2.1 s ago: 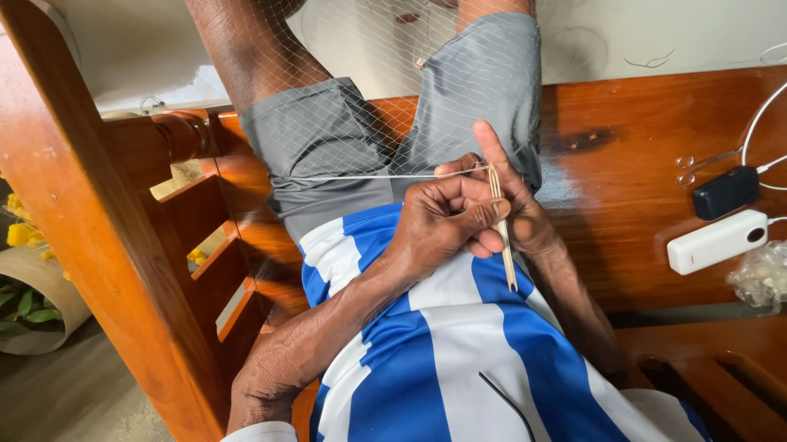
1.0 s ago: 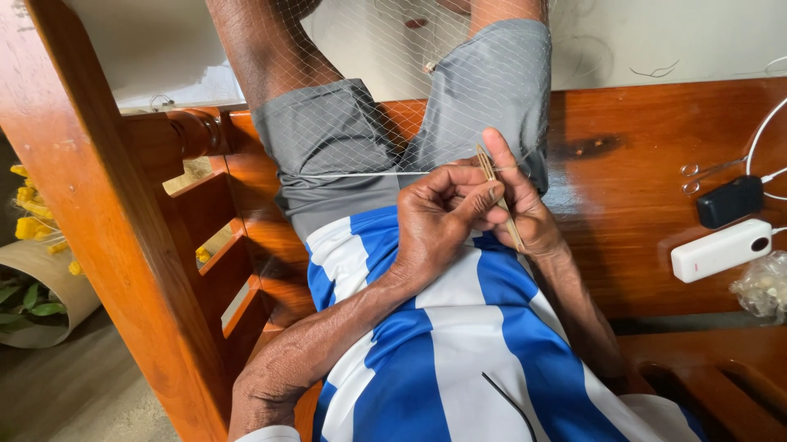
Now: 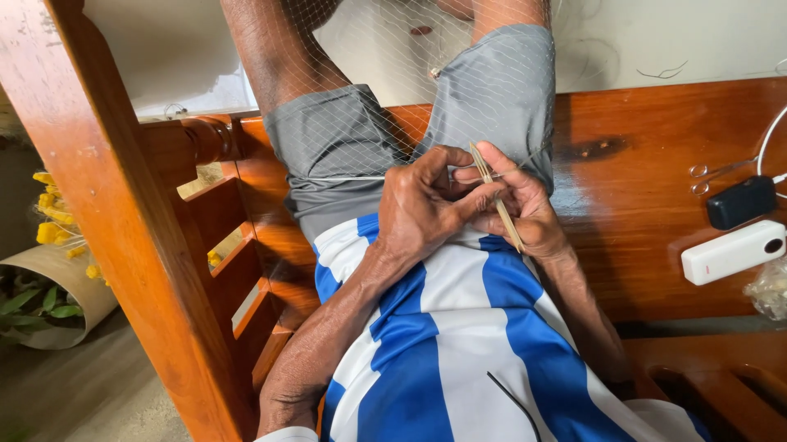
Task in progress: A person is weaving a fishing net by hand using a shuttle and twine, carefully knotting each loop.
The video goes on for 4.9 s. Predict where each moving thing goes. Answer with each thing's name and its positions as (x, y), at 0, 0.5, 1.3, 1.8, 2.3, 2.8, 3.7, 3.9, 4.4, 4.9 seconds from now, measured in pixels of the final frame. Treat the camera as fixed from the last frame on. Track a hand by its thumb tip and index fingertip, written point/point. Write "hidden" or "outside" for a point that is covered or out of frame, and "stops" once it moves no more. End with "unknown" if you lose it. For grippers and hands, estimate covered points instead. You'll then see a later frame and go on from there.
wooden netting shuttle: (497, 198) (500, 178) (416, 159) (412, 156) (456, 98) (439, 139) (434, 214) (438, 229) (434, 202) (416, 164)
fine white mesh fishing net: (381, 91) (383, 89) (390, 104) (379, 99) (378, 103) (387, 96) (392, 101) (397, 101) (407, 105) (408, 109)
left hand: (500, 188)/(473, 162) (462, 141)/(462, 144) (431, 190)/(417, 184) (404, 190)/(402, 170) (443, 143)/(423, 106) (425, 164)/(420, 111) (431, 223)/(439, 199) (435, 230)/(448, 227) (434, 211)/(440, 204) (415, 172)/(415, 164)
right hand: (480, 226)/(488, 145) (481, 227)/(490, 144) (481, 223)/(486, 135) (478, 214)/(480, 128) (489, 203)/(484, 135) (477, 207)/(488, 128) (498, 186)/(471, 165) (509, 179)/(474, 171) (502, 184)/(488, 158) (499, 186)/(487, 159)

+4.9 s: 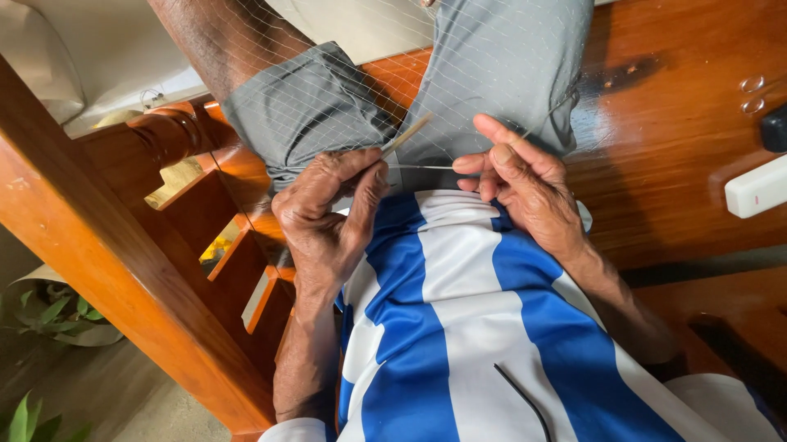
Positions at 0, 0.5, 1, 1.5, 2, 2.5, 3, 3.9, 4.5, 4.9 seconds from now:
wooden netting shuttle: (384, 153) (402, 120) (395, 117) (375, 149) (441, 205) (433, 42) (438, 28) (489, 211) (502, 214) (510, 207)
fine white mesh fishing net: (375, 74) (376, 75) (376, 71) (370, 71) (367, 73) (397, 118) (401, 120) (372, 77) stops
left hand: (383, 164)/(381, 154) (397, 129)/(396, 120) (390, 126)/(391, 131) (384, 150)/(380, 152) (443, 187)/(448, 162) (440, 46)/(423, 59) (450, 32)/(441, 41) (498, 232)/(511, 214) (498, 192)/(507, 201) (502, 192)/(512, 190)

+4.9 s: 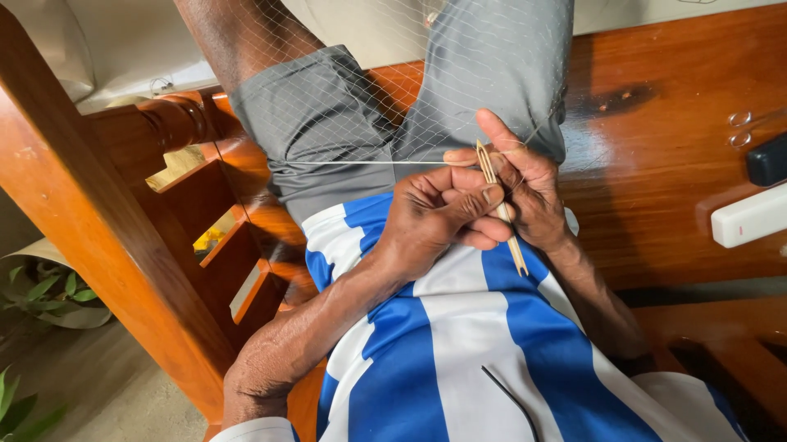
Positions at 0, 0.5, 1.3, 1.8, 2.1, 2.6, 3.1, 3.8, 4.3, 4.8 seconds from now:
wooden netting shuttle: (502, 207) (493, 191) (363, 61) (367, 219) (402, 247) (529, 78) (569, 78) (549, 71) (533, 51) (526, 58)
fine white mesh fishing net: (381, 79) (378, 74) (400, 66) (383, 73) (379, 80) (350, 74) (358, 67) (340, 72) (330, 46) (342, 46)
left hand: (495, 192)/(505, 192) (498, 181)/(493, 179) (341, 46)/(344, 48) (383, 218)/(392, 212) (429, 262)/(447, 247) (549, 85)/(534, 98) (589, 82)/(595, 95) (573, 74)/(582, 84) (546, 59)/(555, 62) (545, 64)/(554, 74)
right hand: (503, 165)/(485, 115) (492, 152)/(468, 125) (498, 156)/(477, 117) (500, 155)/(475, 115) (496, 151)/(476, 125) (476, 164)/(469, 152) (474, 176)/(475, 157) (456, 170)/(462, 157) (457, 171)/(469, 166) (457, 169)/(463, 161)

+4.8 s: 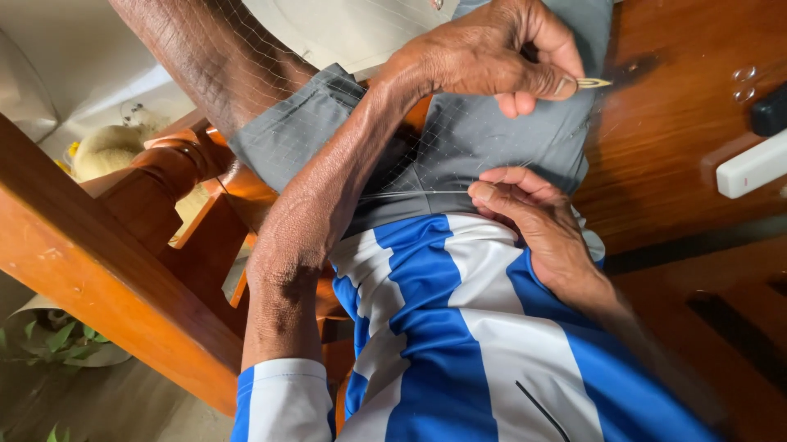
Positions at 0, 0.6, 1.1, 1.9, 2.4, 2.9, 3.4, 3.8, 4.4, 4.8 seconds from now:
wooden netting shuttle: (547, 82) (556, 71) (583, 49) (555, 104) (540, 57) (530, 62) (540, 68) (515, 132) (500, 186) (463, 168)
fine white mesh fishing net: (344, 80) (353, 82) (367, 74) (348, 38) (356, 51) (370, 65) (377, 65) (366, 73) (392, 82) (403, 79)
left hand: (570, 89)/(577, 95) (575, 77)/(584, 82) (594, 48)/(602, 61) (538, 95)/(532, 121) (534, 61)/(509, 73) (529, 132)/(498, 131) (528, 110)/(501, 143) (499, 161)/(512, 159) (476, 203)/(526, 194) (460, 194)/(478, 179)
right hand: (481, 191)/(483, 178) (483, 190)/(482, 187) (484, 187)/(491, 181) (486, 197)/(496, 190) (487, 198)/(496, 193) (487, 198)/(497, 192) (489, 200)/(496, 194) (486, 197)/(492, 187) (486, 192)/(480, 169) (497, 192)/(491, 189)

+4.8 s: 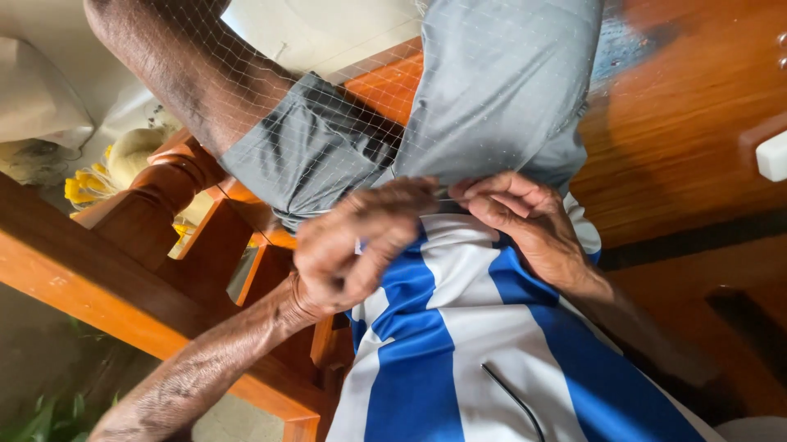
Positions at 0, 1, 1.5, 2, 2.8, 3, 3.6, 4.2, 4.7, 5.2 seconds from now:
wooden netting shuttle: (400, 209) (347, 197) (328, 193) (362, 270) hidden hidden (428, 140) (421, 143) (443, 138) (444, 145)
fine white mesh fishing net: (369, 92) (364, 102) (363, 98) (363, 94) (352, 86) (349, 96) (339, 73) (332, 107) (351, 107) (353, 110)
left hand: (395, 236)/(417, 218) (406, 256)/(408, 242) (346, 191)/(348, 184) (391, 265)/(386, 267) (490, 260)/(481, 234) (529, 208)/(506, 201) (427, 166)/(477, 156) (431, 176)/(462, 172) (450, 167)/(478, 170) (451, 164)/(475, 174)
right hand: (472, 204)/(468, 200) (486, 207)/(475, 198) (482, 201)/(471, 196) (472, 213)/(466, 195) (482, 224)/(462, 203) (488, 197)/(459, 212) (473, 207)/(457, 201) (467, 214)/(453, 208) stops

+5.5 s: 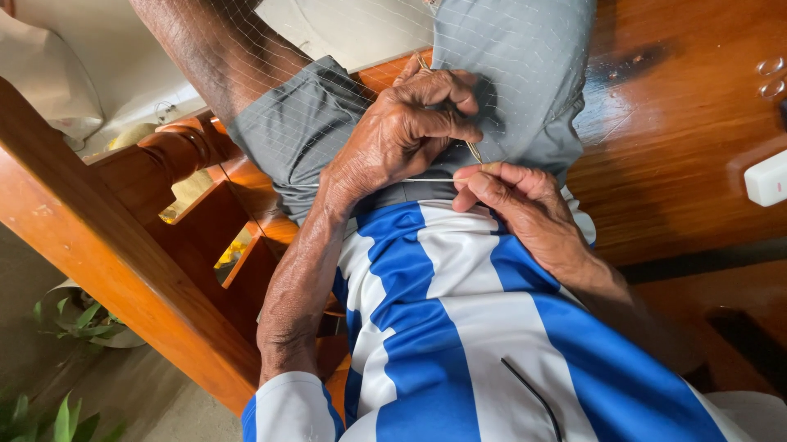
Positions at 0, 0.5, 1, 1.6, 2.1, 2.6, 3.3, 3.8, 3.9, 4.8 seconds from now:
wooden netting shuttle: (451, 113) (467, 150) (404, 148) (343, 147) (364, 132) (373, 140) (396, 123) (409, 114) (407, 114) (426, 118)
fine white mesh fishing net: (366, 74) (369, 77) (369, 81) (371, 79) (373, 73) (376, 74) (361, 68) (348, 46) (351, 49) (360, 63)
left hand: (456, 123)/(480, 138) (455, 161)/(497, 143) (417, 200)/(435, 190) (329, 142)/(338, 121) (372, 146)/(381, 116) (380, 161)/(386, 137) (561, 250)/(578, 251) (420, 136)/(443, 129) (409, 140)/(438, 132) (434, 134)/(451, 134)
right hand: (473, 181)/(456, 179) (477, 173)/(456, 168) (485, 143)/(454, 147) (475, 148)/(461, 148) (481, 155)/(466, 157) (478, 155)/(466, 159) (472, 173)/(463, 163) (479, 165)/(462, 167) (479, 165)/(463, 167) (474, 174)/(464, 171)

